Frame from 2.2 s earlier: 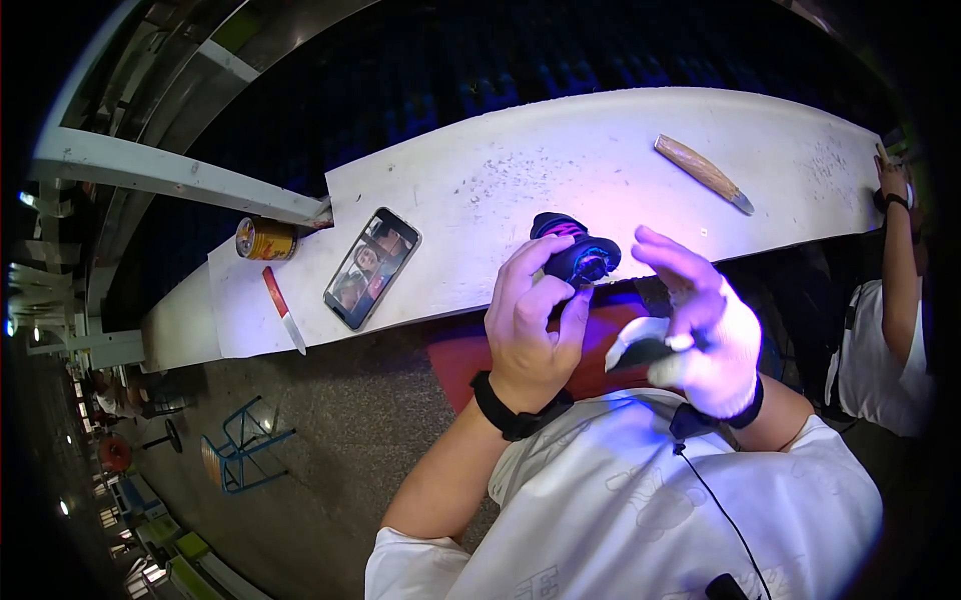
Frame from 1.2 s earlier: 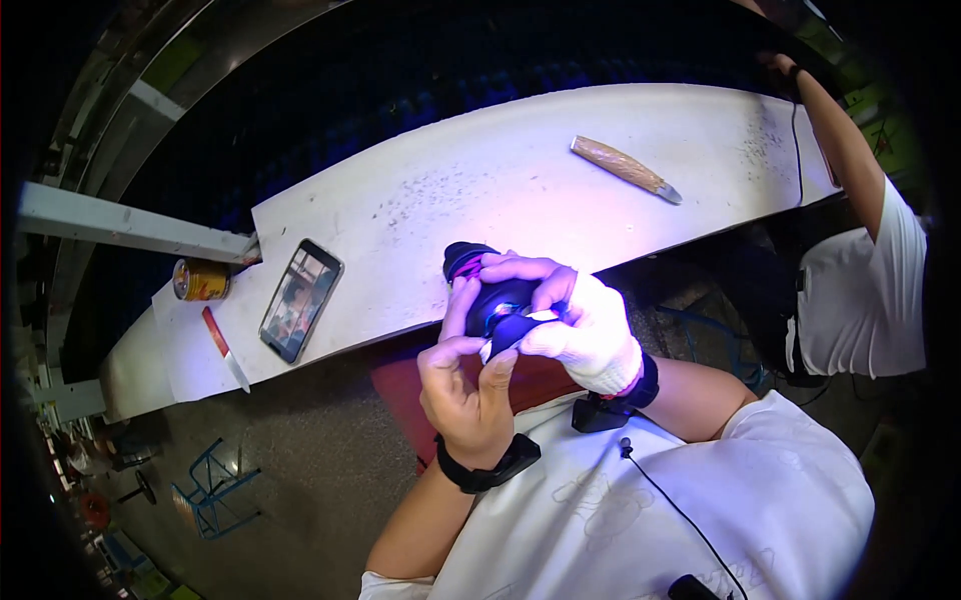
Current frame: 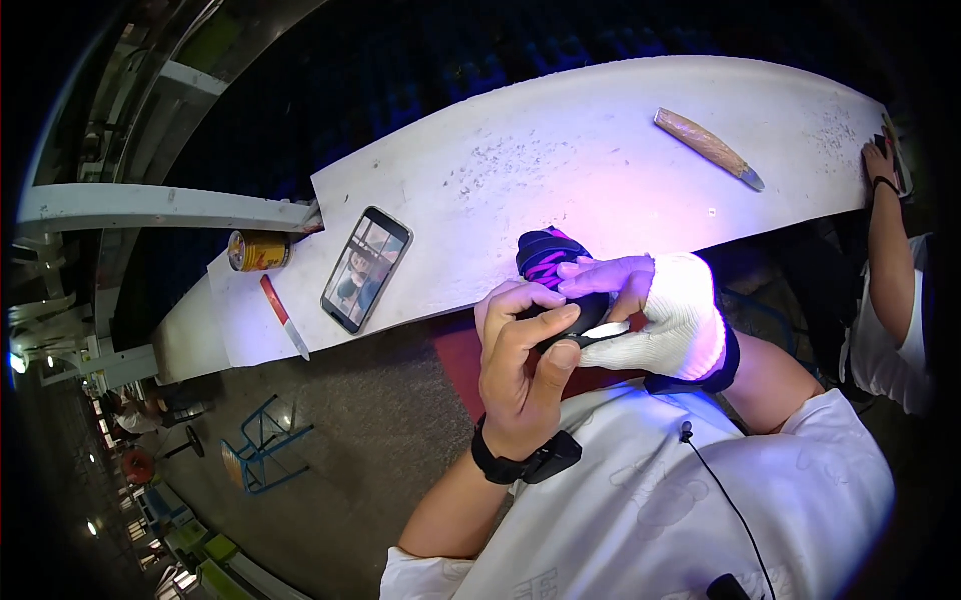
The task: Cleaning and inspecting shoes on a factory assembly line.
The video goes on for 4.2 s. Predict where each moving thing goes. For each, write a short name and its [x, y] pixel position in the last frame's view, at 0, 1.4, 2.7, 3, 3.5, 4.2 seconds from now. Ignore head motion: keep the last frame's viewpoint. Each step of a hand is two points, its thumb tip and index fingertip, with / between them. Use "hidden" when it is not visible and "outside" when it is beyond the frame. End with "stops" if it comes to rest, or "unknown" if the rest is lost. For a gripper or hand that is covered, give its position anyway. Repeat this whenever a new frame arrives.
black shoe upper with pink laces: [559, 279] [524, 308] [624, 252] [641, 246] [553, 249] [547, 185]
white and black shoe sole: [592, 333] [534, 358] [633, 304] [654, 277] [588, 228] [575, 175]
left hand: [582, 348]/[571, 311] [547, 364]/[496, 279] [645, 321]/[614, 296] [615, 311]/[598, 264] [599, 284]/[546, 212] [580, 205]/[540, 173]
right hand: [584, 365]/[623, 327] [539, 335]/[565, 314] [642, 332]/[667, 292] [699, 273]/[690, 230] [558, 285]/[539, 210] [513, 120]/[512, 142]

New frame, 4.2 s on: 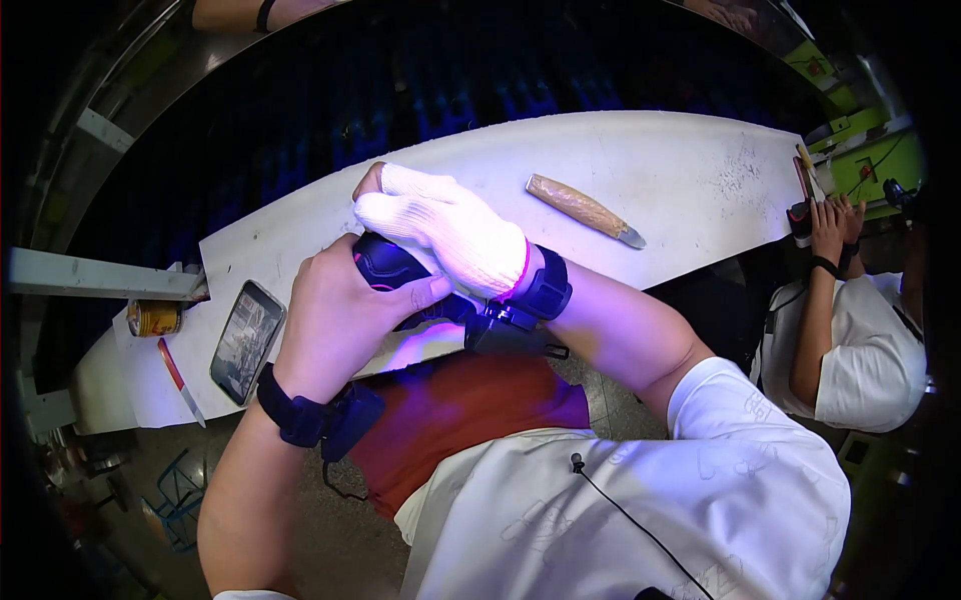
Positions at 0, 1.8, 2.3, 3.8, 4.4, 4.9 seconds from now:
black shoe upper with pink laces: hidden hidden hidden [430, 325] [421, 293] [392, 325]
white and black shoe sole: hidden hidden hidden [791, 21] [648, 91] [525, 295]
left hand: [434, 286]/[398, 252] [445, 281]/[405, 249] [436, 307]/[404, 280] [438, 349]/[399, 307] [468, 388]/[483, 348] [408, 350]/[373, 306]

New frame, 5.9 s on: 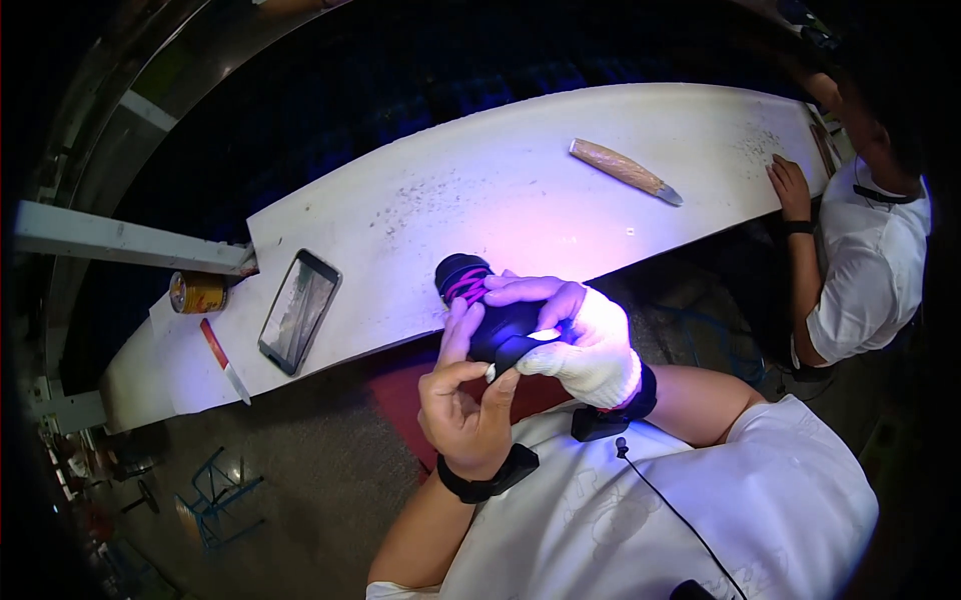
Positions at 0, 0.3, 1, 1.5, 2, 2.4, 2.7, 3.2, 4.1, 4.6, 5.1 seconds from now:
black shoe upper with pink laces: [483, 300] [483, 308] [434, 329] [423, 352] [467, 299] [509, 290] [503, 293] [513, 285] [465, 279] [429, 262] [532, 260]
white and black shoe sole: [518, 349] [519, 351] [448, 380] [443, 386] [494, 343] [539, 337] [537, 350] [531, 336] [504, 250] [463, 255] [544, 240]
left hand: [516, 369]/[476, 364] [517, 373]/[471, 367] [480, 399]/[435, 339] [447, 393]/[397, 338] [472, 366]/[438, 290] [527, 347]/[502, 320] [547, 349]/[512, 341] [534, 338]/[502, 321] [512, 307]/[449, 258] [478, 279]/[439, 258] [549, 307]/[485, 258]
right hand: [521, 364]/[538, 335] [513, 371]/[545, 334] [482, 363]/[470, 338] [465, 376]/[471, 334] [480, 347]/[513, 301] [534, 387]/[533, 313] [528, 392]/[525, 318] [551, 363]/[552, 316] [477, 326]/[448, 244] [394, 204]/[407, 229] [529, 167]/[460, 178]

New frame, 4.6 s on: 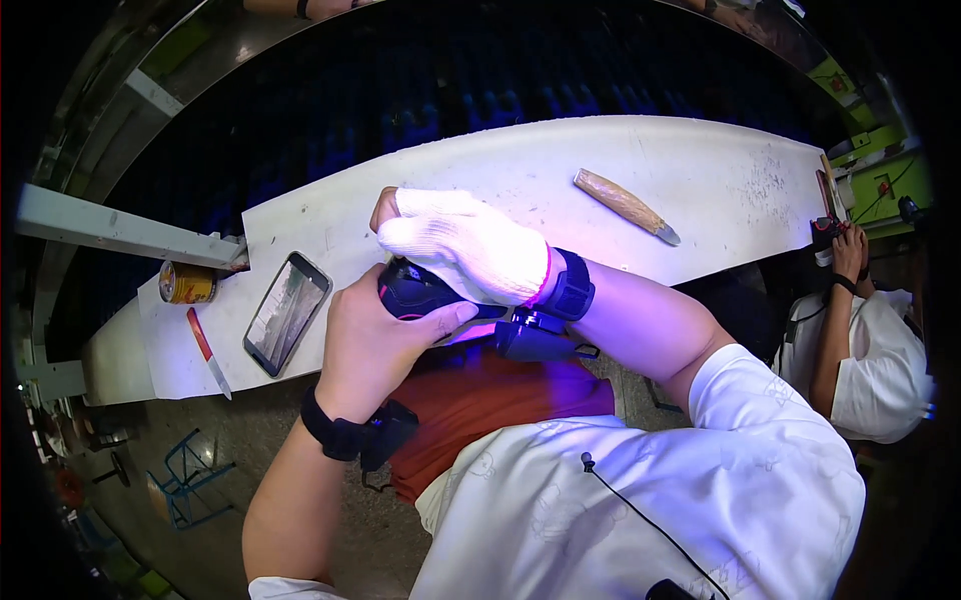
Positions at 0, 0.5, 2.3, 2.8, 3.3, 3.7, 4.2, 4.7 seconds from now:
black shoe upper with pink laces: [416, 289] [519, 299] hidden hidden hidden hidden hidden hidden
white and black shoe sole: [451, 285] [533, 280] hidden hidden hidden hidden hidden hidden
black shoe upper with pink laces: hidden hidden hidden hidden hidden [656, 70] [471, 256] [444, 306]
white and black shoe sole: hidden hidden hidden hidden hidden [789, 2] [789, 1] outside
left hand: [463, 309]/[426, 283] [532, 342]/[473, 289] [468, 286]/[456, 263] [436, 303]/[426, 284] [461, 301]/[450, 277] [450, 287]/[431, 256] [476, 296]/[464, 238] [482, 330]/[435, 289]
right hand: [385, 231]/[396, 256] [526, 212]/[455, 208] [825, 214]/[817, 204] unknown

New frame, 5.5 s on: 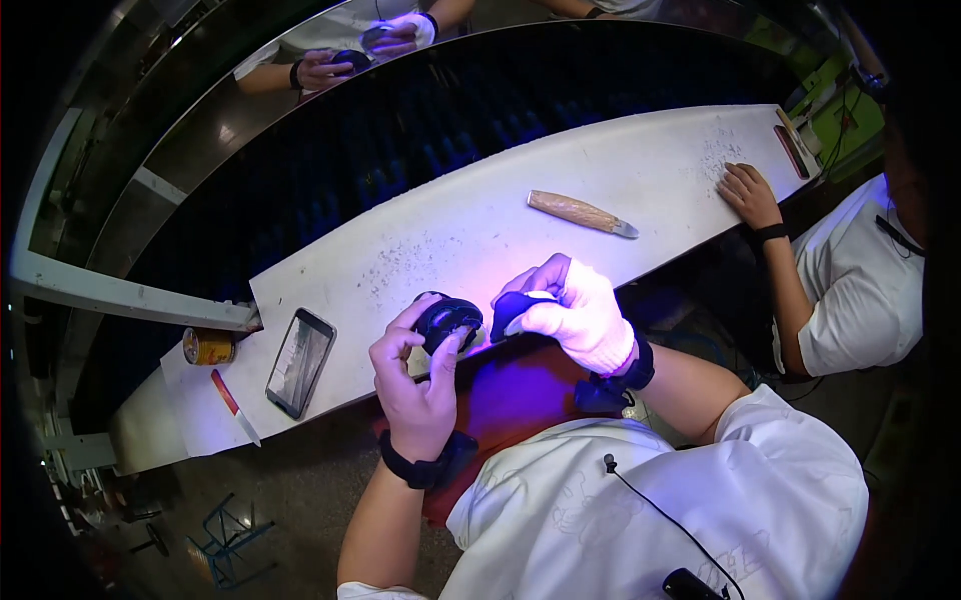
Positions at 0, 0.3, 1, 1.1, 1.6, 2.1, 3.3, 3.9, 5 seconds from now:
black shoe upper with pink laces: [446, 321] [452, 327] [446, 353] [440, 359] [418, 385] [417, 389] [502, 325] [404, 324] [499, 358]
white and black shoe sole: [518, 312] [476, 352] [470, 390] [464, 397] [431, 417] [435, 419] [518, 359] [438, 303] hidden
left hand: [448, 339]/[427, 323] [454, 368]/[445, 359] [438, 403]/[444, 378] [413, 404]/[430, 384] [441, 427]/[413, 415] [443, 414]/[390, 373] [520, 372]/[488, 352] [461, 352]/[402, 283] [480, 347]/[462, 328]
right hand: [523, 322]/[526, 299] [479, 353]/[489, 339] [469, 415]/[499, 383] [465, 419]/[487, 381] [449, 407]/[452, 366] [442, 418]/[452, 387] [536, 377]/[527, 334] [415, 340]/[401, 282] [478, 350]/[438, 297]

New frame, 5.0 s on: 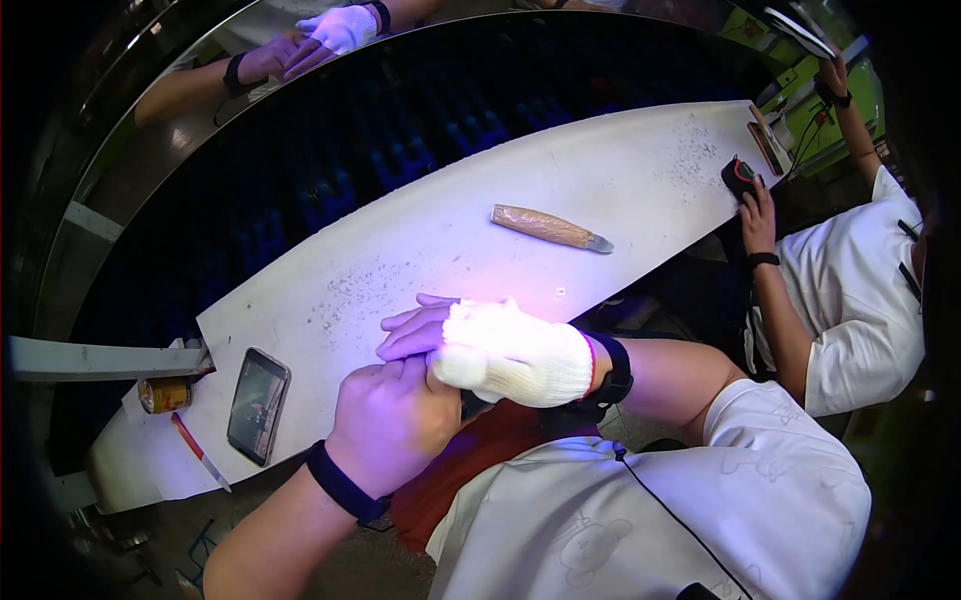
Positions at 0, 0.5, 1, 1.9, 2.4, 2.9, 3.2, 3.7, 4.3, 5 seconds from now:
black shoe upper with pink laces: [471, 402] [403, 396] hidden hidden hidden hidden hidden hidden hidden hidden
black shoe upper with pink laces: hidden hidden hidden hidden [427, 348] [414, 377] [412, 364] [406, 350] [422, 380] [421, 403]
white and black shoe sole: hidden hidden hidden outside outside outside outside [536, 322] [455, 419] [456, 446]
left hand: [448, 387]/[428, 368] [431, 427]/[379, 410] [462, 424]/[349, 385] [429, 367]/[408, 337] [441, 363]/[407, 315] [425, 349]/[387, 321] [447, 412]/[444, 378] [406, 374]/[385, 333] [437, 428]/[419, 420] [434, 464]/[408, 429]
right hand: [448, 399]/[398, 341] [448, 421]/[416, 352] unknown

